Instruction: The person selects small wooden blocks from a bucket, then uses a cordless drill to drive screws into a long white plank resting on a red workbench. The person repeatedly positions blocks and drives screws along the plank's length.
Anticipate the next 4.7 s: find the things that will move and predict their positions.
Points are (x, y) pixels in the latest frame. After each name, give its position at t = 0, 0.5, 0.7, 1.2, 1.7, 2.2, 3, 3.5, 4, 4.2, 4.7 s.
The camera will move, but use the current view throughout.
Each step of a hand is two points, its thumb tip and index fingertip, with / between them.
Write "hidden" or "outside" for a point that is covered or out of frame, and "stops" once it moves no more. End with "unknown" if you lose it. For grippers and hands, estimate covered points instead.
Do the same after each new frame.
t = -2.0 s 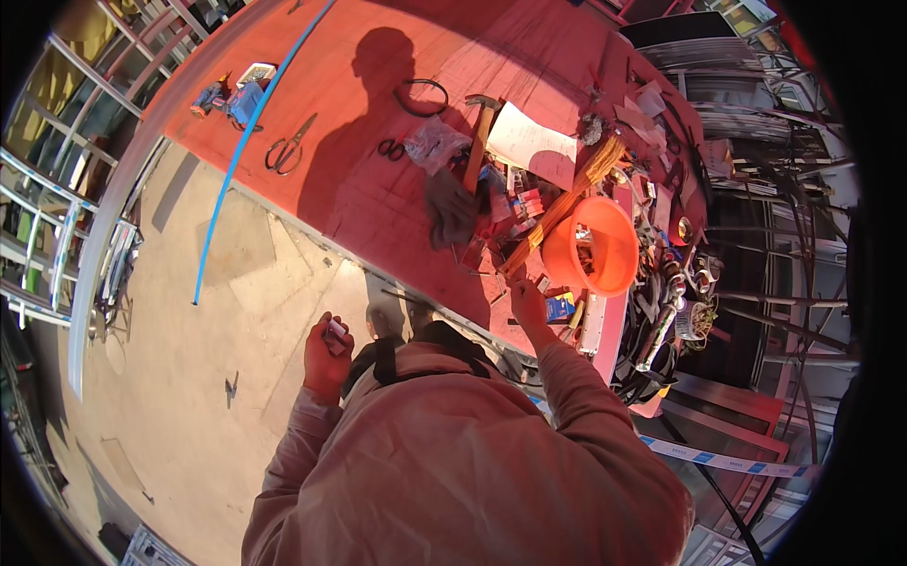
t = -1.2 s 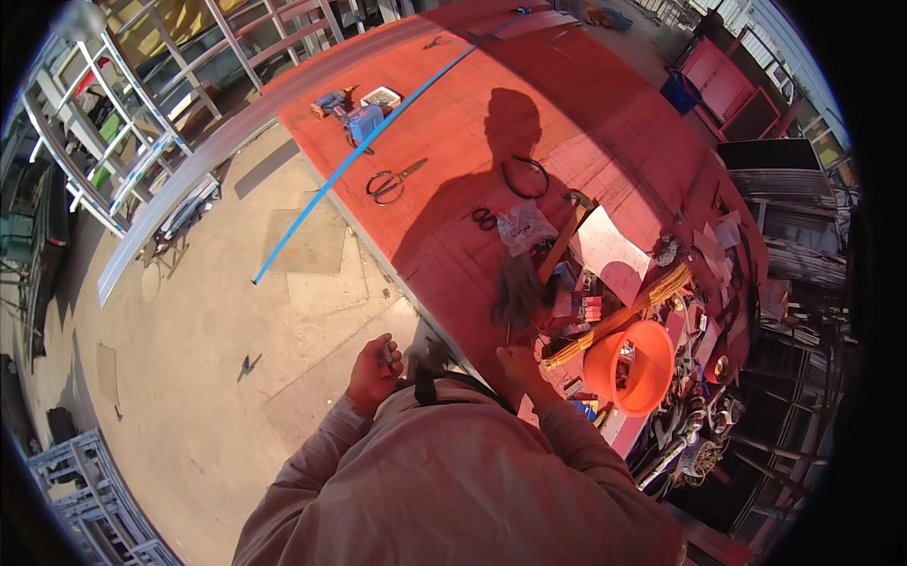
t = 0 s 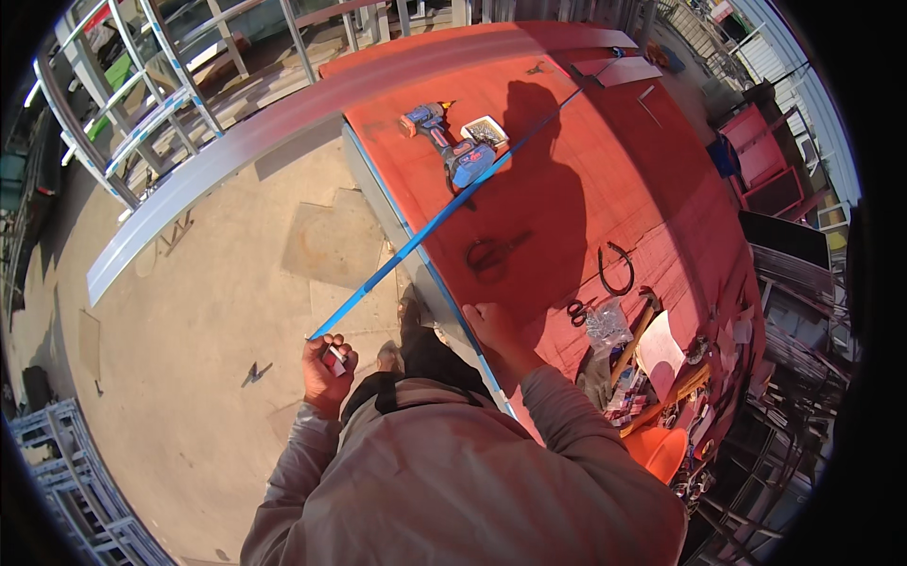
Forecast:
white square box of screws: (485, 133) (485, 133) (483, 138) (483, 145) (404, 156) (284, 267) (169, 421) (135, 442) (71, 367) (60, 326) (72, 247)
blue cordless drill: (441, 139) (441, 139) (441, 139) (441, 139) (441, 139) (446, 139) (251, 275) (177, 324) (151, 339) (157, 348) (125, 337)
bunch of small metal brackets: (335, 359) (326, 299) (337, 279) (386, 211) hidden hidden hidden (152, 451) (80, 385) (66, 347) (67, 267)
left hand: (322, 338)/(327, 342) (313, 269)/(321, 277) (328, 246)/(335, 255) (391, 180)/(400, 193) (395, 164)/(395, 183) (287, 285)/(299, 289) (180, 429)/(185, 432) (142, 445)/(145, 447) (75, 375)/(76, 377) (62, 335)/(63, 338) (69, 256)/(69, 259)
right hand: (464, 307)/(472, 319) (469, 155)/(472, 153) (495, 142)/(502, 134) (500, 137)/(499, 139) (423, 144)/(425, 142) (438, 149)/(447, 141) (255, 285)/(260, 272) (184, 331)/(187, 324) (153, 354)/(160, 352) (156, 364)/(164, 364) (119, 346)/(124, 352)

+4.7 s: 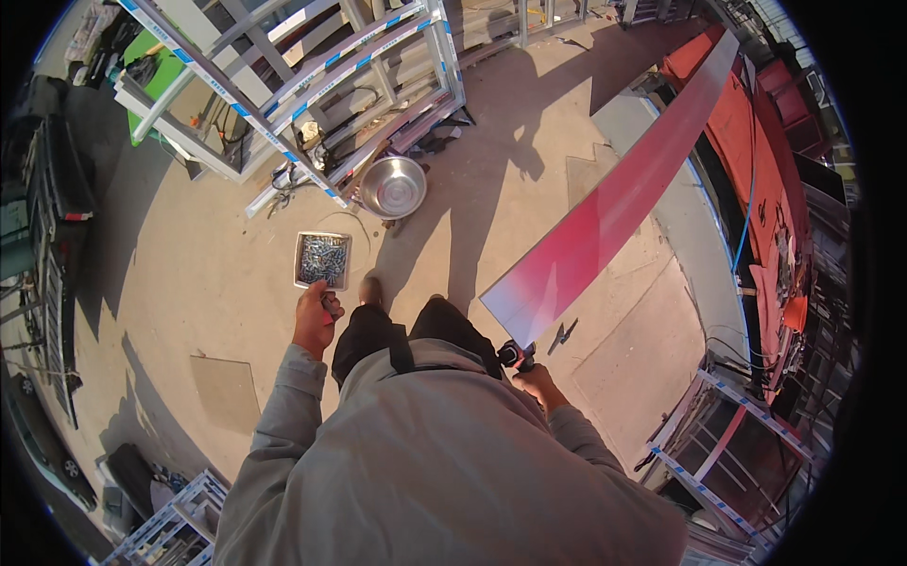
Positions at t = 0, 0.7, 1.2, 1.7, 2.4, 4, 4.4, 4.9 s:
white square box of screws: (323, 260) (465, 143) (566, 84) (589, 9) outside (729, 45) (733, 51) (737, 73)
blue cordless drill: (517, 361) (488, 412) (612, 344) (660, 84) (688, 24) (742, 92) stops
bunch of small metal brackets: (327, 308) hidden hidden hidden hidden (717, 31) (722, 43) (729, 57)
left hand: (323, 282)/(326, 290) (444, 152)/(441, 157) (553, 86)/(551, 89) (579, 11)/(578, 14) outside (724, 40)/(721, 38) (730, 46)/(727, 45) (737, 69)/(733, 66)
right hand: (514, 378)/(520, 381) (478, 401)/(477, 408) (601, 336)/(600, 343) (645, 84)/(650, 95) (679, 24)/(683, 33) (736, 75)/(732, 80) (740, 88)/(734, 92) (735, 77)/(732, 81)

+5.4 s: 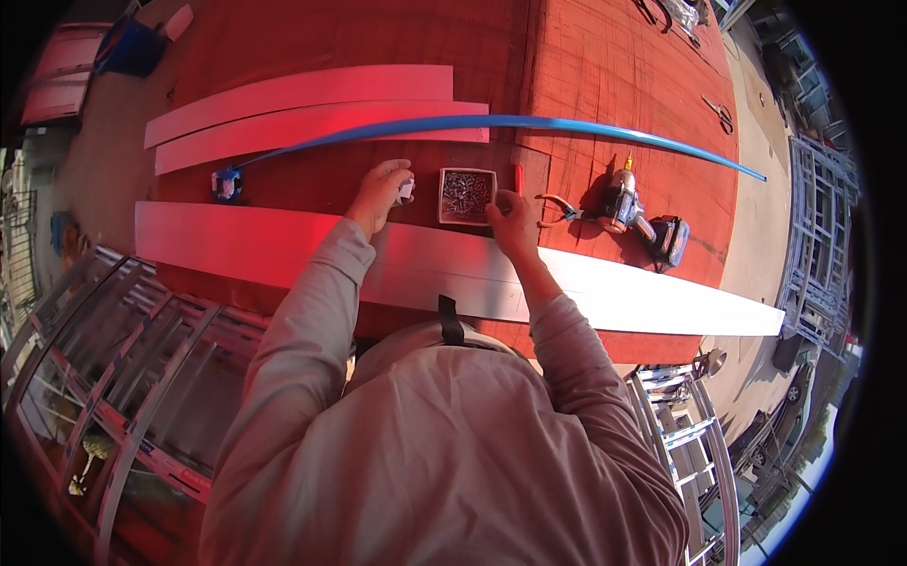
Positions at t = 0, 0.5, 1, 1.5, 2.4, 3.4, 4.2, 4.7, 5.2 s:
bunch of small metal brackets: (405, 190) (389, 179) stops
small metal angle bracket: hidden hidden (460, 304) (517, 262) stops
left hand: (407, 170)/(411, 165) (383, 186)/(386, 159) (464, 275)/(469, 258) (494, 278)/(495, 256) (502, 267)/(510, 248) stops
right hand: (491, 205)/(499, 195) (454, 225)/(461, 205) (469, 300)/(470, 293) (515, 274)/(520, 272) (544, 291)/(542, 285) stops

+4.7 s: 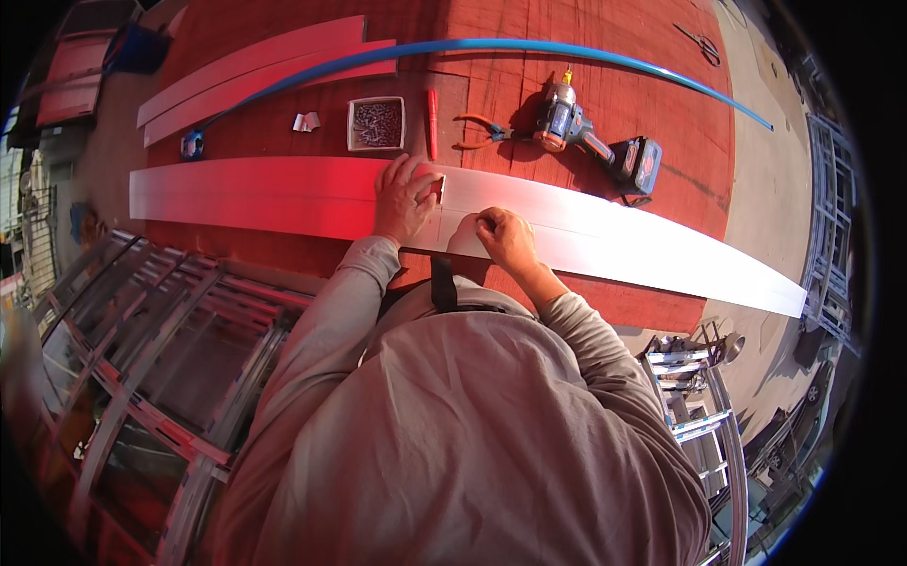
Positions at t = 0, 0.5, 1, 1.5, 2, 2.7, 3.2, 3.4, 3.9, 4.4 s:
small metal angle bracket: (438, 188) (440, 188) (440, 190) (442, 192) (452, 180) (475, 159) (457, 133) stops
left hand: (431, 199)/(437, 177) (432, 199)/(440, 177) (435, 197)/(438, 178) (440, 193)/(445, 173) (445, 183)/(440, 175) (462, 159)/(459, 156) (446, 164)/(439, 149) (435, 194)/(434, 174) (436, 200)/(436, 180) (438, 198)/(437, 182)
right hand: (480, 224)/(481, 219) (481, 223)/(482, 218) (483, 223)/(484, 220) (486, 223)/(487, 219) (488, 224)/(489, 219) (486, 223)/(486, 219) (481, 226)/(482, 220) (505, 202)/(505, 191) (586, 151)/(598, 122) (593, 149)/(600, 124)

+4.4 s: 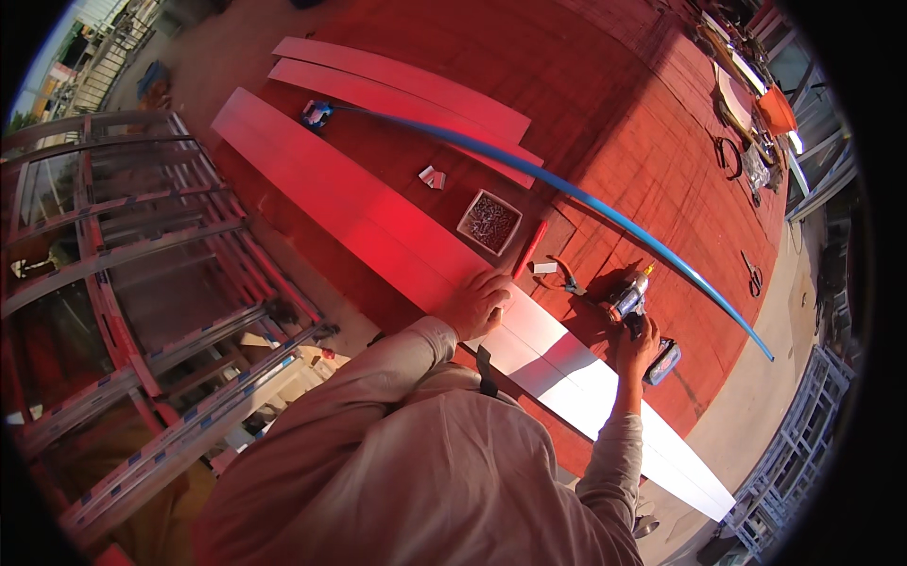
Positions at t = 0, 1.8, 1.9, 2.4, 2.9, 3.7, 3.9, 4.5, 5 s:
red marker pen: (530, 249) (541, 243) (545, 245) (574, 302) (505, 340) (434, 357) (431, 353) (433, 338) (501, 341)
L-shaped metal square ruler: hidden (447, 77) (449, 75) (460, 36) (441, 99) (457, 119) (464, 109) (455, 106) (455, 106)
left hand: (498, 308)/(506, 296) (411, 65)/(414, 57) (411, 67)/(415, 59) (420, 35)/(422, 30) (384, 111)/(386, 102) (415, 115)/(418, 108) (426, 97)/(431, 91) (443, 196)/(453, 180) (423, 209)/(428, 202)
right hand: (628, 330)/(645, 313) (531, 266)/(541, 273) (535, 265)/(544, 274) (558, 313)/(560, 325) (499, 347)/(497, 351) (427, 363)/(430, 368) (422, 361)/(424, 366) (426, 348)/(430, 352) (495, 358)/(500, 354)

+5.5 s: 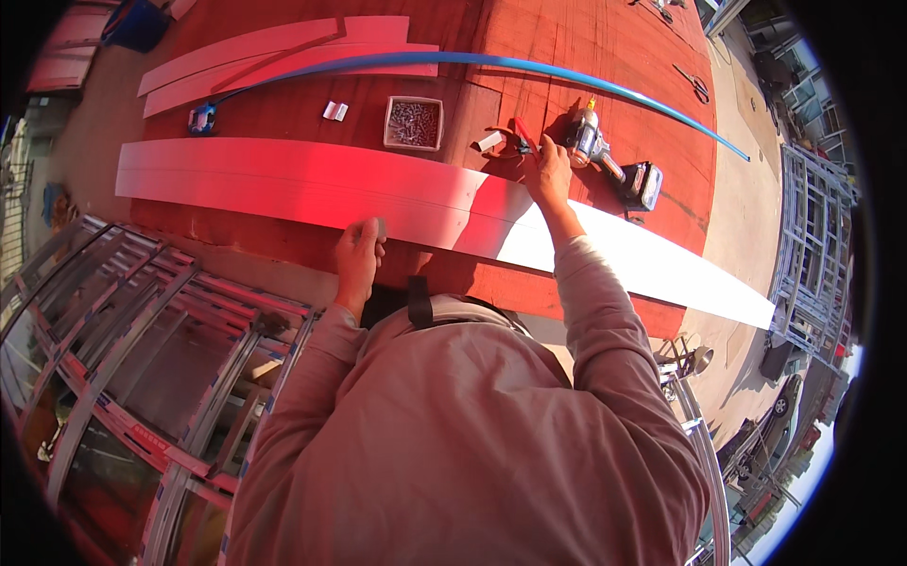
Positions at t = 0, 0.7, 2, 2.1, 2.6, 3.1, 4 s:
blue cordless drill: (602, 157) (602, 157) (602, 157) (602, 157) (602, 157) (596, 150) (591, 222)
small metal angle bracket: (377, 229) (490, 248) (483, 190) (483, 190) (498, 184) (487, 193) (487, 193)
left hand: (370, 219)/(378, 229) (472, 232)/(466, 237) (452, 229)/(448, 228) (452, 230)/(448, 229) (448, 232)/(446, 234) (428, 209)/(429, 215) (409, 120)/(401, 119)
right hand: (530, 154)/(540, 137) (479, 256)/(477, 229) (486, 189)/(488, 182) (486, 189)/(488, 183) (493, 189)/(496, 178) (590, 165)/(599, 135) (575, 244)/(575, 228)

